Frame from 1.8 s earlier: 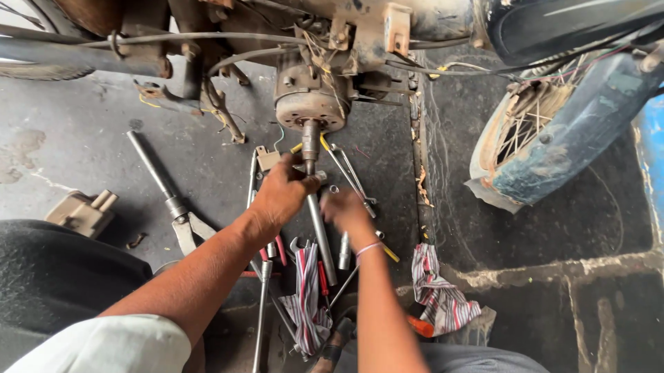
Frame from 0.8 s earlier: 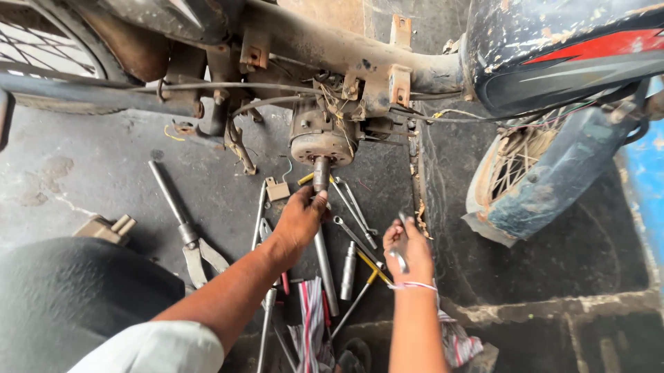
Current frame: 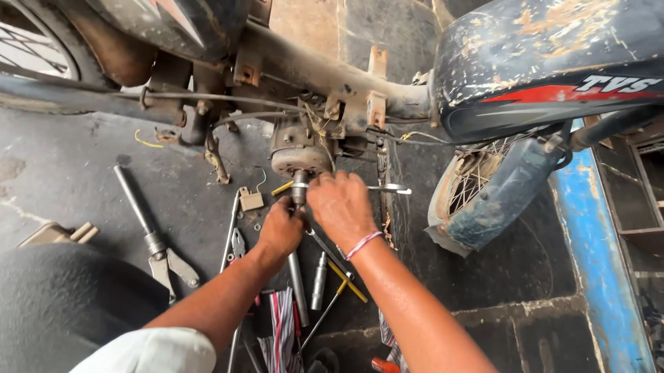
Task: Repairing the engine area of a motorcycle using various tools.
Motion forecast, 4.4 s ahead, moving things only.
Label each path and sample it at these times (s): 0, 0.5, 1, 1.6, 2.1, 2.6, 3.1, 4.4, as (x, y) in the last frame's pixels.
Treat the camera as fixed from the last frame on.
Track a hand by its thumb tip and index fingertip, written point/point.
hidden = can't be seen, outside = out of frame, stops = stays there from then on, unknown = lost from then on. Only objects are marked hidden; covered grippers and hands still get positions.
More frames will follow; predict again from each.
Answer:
large silver open-end wrench: (358, 188) (332, 191) (320, 197) (331, 199) (326, 209) (340, 214) (354, 219) hidden
left hand: (303, 208)/(298, 202) (297, 207)/(294, 201) (296, 207)/(297, 207) (301, 207)/(299, 206) (294, 151)/(278, 163) (298, 157)/(285, 171) (265, 139)/(280, 165) (229, 78)/(218, 77)
right hand: (326, 196)/(327, 190) (326, 192)/(336, 195) (315, 202)/(312, 199) (336, 205)/(339, 202) (313, 212)/(322, 215) (280, 202)/(280, 208) (358, 236)/(364, 234) (258, 132)/(265, 126)

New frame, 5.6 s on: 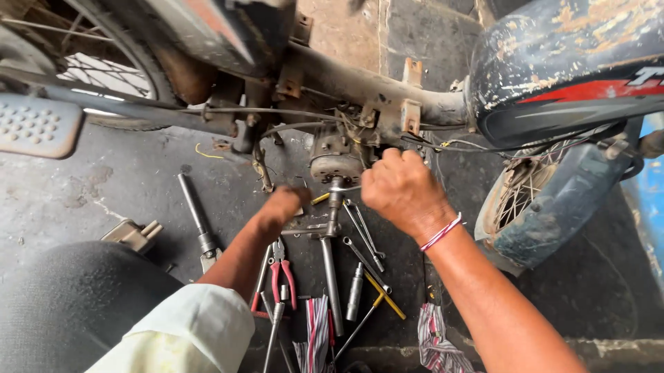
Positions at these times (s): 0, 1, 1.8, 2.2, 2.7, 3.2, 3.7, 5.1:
large silver open-end wrench: (360, 186) (360, 204) (413, 223) (419, 282) (322, 316) (343, 312) stops
Y-shaped metal flywheel holder: (205, 240) (205, 240) (205, 240) (205, 240) (228, 225) (259, 228) (341, 235) (396, 211)
left hand: (297, 190)/(302, 196) (319, 248)/(302, 204) (323, 263)/(325, 215) (286, 251)/(298, 232) (265, 263)/(264, 261) (283, 252)/(286, 242) (349, 213)/(329, 208) (347, 213)/(357, 203)
right hand: (380, 178)/(387, 188) (404, 269)/(400, 258) (427, 228)/(432, 225) (444, 245)/(438, 253) (324, 293)/(323, 299) (274, 301)/(289, 269) (316, 265)/(314, 251) (388, 222)/(394, 210)

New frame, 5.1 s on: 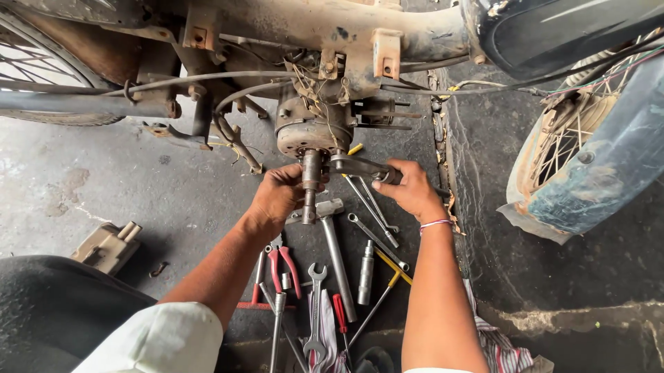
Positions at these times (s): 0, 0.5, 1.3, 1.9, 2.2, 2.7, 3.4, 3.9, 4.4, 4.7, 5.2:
Y-shaped metal flywheel holder: (376, 171) (373, 172) (362, 174) (352, 177) (348, 176) (353, 175) (359, 172) (363, 178) (356, 171) (354, 177) (350, 182)
steel flywheel puller with sliding bar: (310, 182) (310, 182) (310, 182) (310, 182) (310, 182) (310, 182) (310, 182) (310, 182) (310, 182) (319, 192) (326, 199)
left hand: (313, 186)/(323, 173) (319, 184)/(326, 170) (326, 160)/(310, 172) (334, 160)/(303, 168) (337, 160)/(299, 170) (332, 163)/(300, 170) (350, 169)/(307, 168) (350, 169)/(311, 176) (358, 176)/(308, 171) (339, 174)/(304, 177) (305, 242)/(305, 224)
right hand: (374, 185)/(382, 168) (373, 188)/(380, 170) (363, 188)/(372, 174) (348, 191)/(356, 179) (343, 187)/(351, 175) (348, 186)/(355, 174) (350, 179)/(359, 175) (343, 186)/(350, 181) (332, 186)/(331, 188) (336, 185)/(336, 184) (332, 190)/(335, 180)

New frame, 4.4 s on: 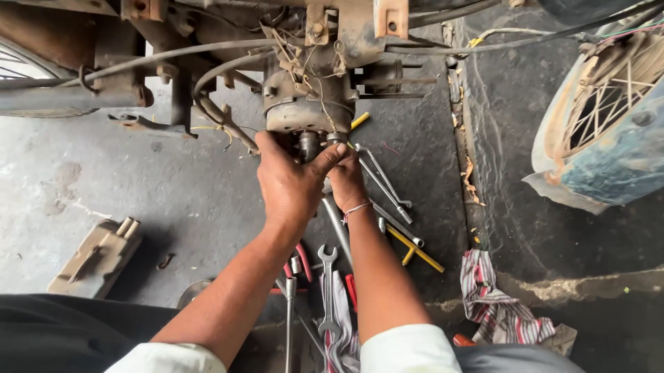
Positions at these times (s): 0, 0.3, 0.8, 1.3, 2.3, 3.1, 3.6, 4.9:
large silver open-end wrench: (329, 293) (329, 293) (329, 293) (329, 293) (329, 293) (299, 278) (268, 201) (225, 201)
Y-shaped metal flywheel holder: (337, 145) (335, 152) (336, 158) (343, 157) (327, 144) (327, 144) (327, 144) (281, 161)
steel flywheel puller with sliding bar: (309, 148) (311, 163) (312, 177) (322, 177) (287, 161) (258, 186) (259, 194) (239, 180)
left hand: (340, 150)/(285, 148) (320, 150)/(283, 153) (293, 222)/(292, 204) (248, 220)/(226, 213) (218, 199)/(219, 158) (232, 172)/(238, 173) (226, 176)/(239, 165) (287, 157)/(289, 184)
right hand: (318, 162)/(318, 164) (322, 161)/(323, 159) (319, 166)/(322, 155) (333, 159)/(345, 150) (347, 176)/(353, 154) (334, 274)/(334, 271) (360, 161)/(357, 156) (348, 192)/(365, 168)

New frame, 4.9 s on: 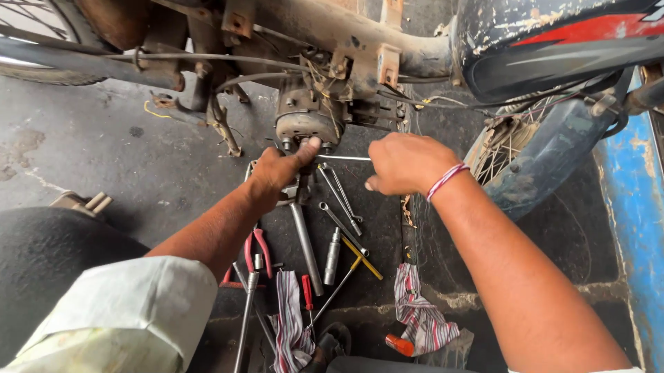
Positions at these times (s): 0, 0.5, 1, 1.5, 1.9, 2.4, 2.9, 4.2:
large silver open-end wrench: (361, 159) (364, 158) (363, 152) (369, 159) (370, 165) (352, 147) (333, 163) hidden
Y-shaped metal flywheel holder: (290, 148) (282, 148) (279, 148) (282, 142) (276, 144) (278, 136) (279, 134) hidden
left hand: (313, 144)/(299, 170) (319, 136)/(293, 153) (321, 152)/(293, 146) (314, 144)/(296, 148) (302, 142)/(294, 143) (316, 142)/(300, 142) (315, 145)/(284, 140) (285, 65)/(295, 80)
right hand: (374, 181)/(389, 165) (365, 181)/(383, 175) (361, 181)/(374, 180) (354, 177)/(362, 176) (352, 175)/(363, 175) (329, 170)/(341, 180) (317, 183)/(330, 185) (328, 125)/(342, 133)

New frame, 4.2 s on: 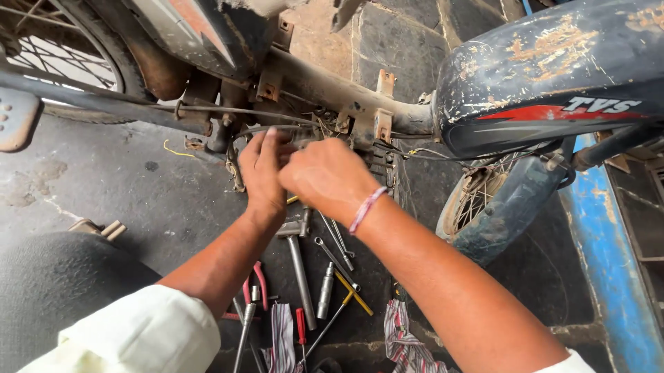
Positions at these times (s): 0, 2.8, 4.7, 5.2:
steel flywheel puller with sliding bar: (305, 220) hidden (310, 200) (307, 197)
left hand: (267, 134)/(273, 145) (449, 134)/(426, 141) unknown
right hand: (299, 179)/(309, 185) (297, 191)/(309, 171) (273, 238)/(295, 216) (281, 249)/(294, 222)

